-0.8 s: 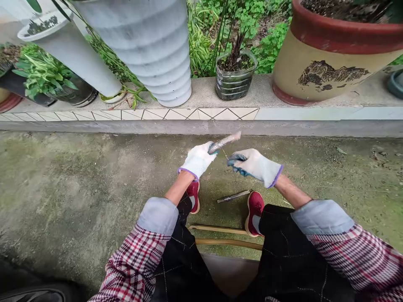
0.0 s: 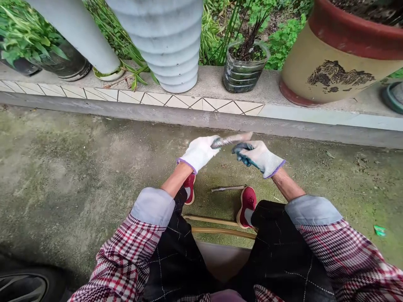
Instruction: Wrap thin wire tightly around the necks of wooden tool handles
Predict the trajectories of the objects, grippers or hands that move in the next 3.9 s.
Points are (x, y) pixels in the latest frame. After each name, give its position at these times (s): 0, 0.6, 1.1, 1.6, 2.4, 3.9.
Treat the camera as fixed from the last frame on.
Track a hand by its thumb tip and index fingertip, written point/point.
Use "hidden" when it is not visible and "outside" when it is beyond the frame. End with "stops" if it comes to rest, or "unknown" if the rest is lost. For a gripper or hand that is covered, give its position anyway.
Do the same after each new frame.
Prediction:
thick wooden tool handle wrapped with wire: (224, 141) (226, 157) (216, 146) (227, 151) (226, 150) (224, 159)
slender stick spool of wire: (229, 188) (229, 183) (227, 184) (227, 185) hidden (217, 192)
left hand: (219, 148)/(218, 144) (219, 159)/(221, 160) (212, 149)/(213, 149) (221, 156)/(222, 155) (220, 156)/(220, 155) (218, 161)/(219, 159)
right hand: (233, 153)/(234, 155) (239, 152)/(240, 154) (227, 161)/(227, 163) (233, 149)/(236, 153) unknown

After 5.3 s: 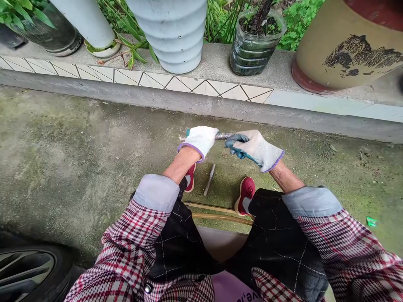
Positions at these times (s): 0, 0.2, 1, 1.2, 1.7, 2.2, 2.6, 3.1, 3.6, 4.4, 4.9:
thick wooden tool handle wrapped with wire: (217, 136) (222, 145) (220, 142) (228, 147) (217, 137) (229, 146) (221, 134) (229, 147) (218, 138) (217, 136) (230, 149)
slender stick spool of wire: (210, 180) (209, 179) (205, 175) (203, 174) (203, 173) (201, 173) (203, 171) (206, 174) (207, 174) (209, 172) (208, 170)
left hand: (213, 136)/(214, 138) (216, 144)/(218, 145) (214, 141)/(216, 144) (221, 147)/(223, 149) (213, 137)/(214, 139) (220, 149)/(222, 150) (215, 137)/(216, 137) (220, 149)/(222, 150) (211, 139)/(213, 141) (212, 137)/(213, 138) (222, 152)/(222, 154)

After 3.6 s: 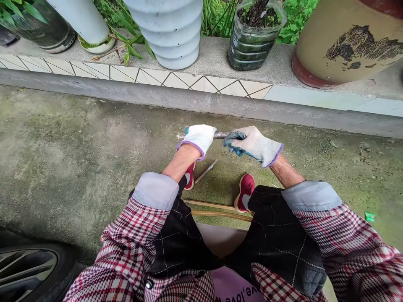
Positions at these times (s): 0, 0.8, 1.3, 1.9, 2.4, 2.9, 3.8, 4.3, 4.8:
thick wooden tool handle wrapped with wire: (217, 135) (216, 133) (229, 146) (230, 117) (218, 109) (223, 106) (224, 106) stops
thin metal wire: hidden hidden hidden (226, 130) (223, 125) (226, 123) (229, 122) stops
slender stick spool of wire: (206, 171) (208, 169) (207, 167) (208, 167) (207, 164) stops
left hand: (210, 136)/(211, 138) (210, 134)/(211, 135) (221, 150)/(221, 151) (224, 134)/(223, 134) (215, 125)/(215, 125) (216, 123)/(215, 122) (217, 124)/(216, 123) stops
right hand: (226, 145)/(226, 147) (223, 146)/(224, 148) (234, 140)/(239, 143) (227, 142)/(229, 142) (227, 137)/(225, 138) (231, 138)/(230, 135) (233, 132)/(236, 133) (232, 132)/(236, 130) (230, 136)/(232, 137)

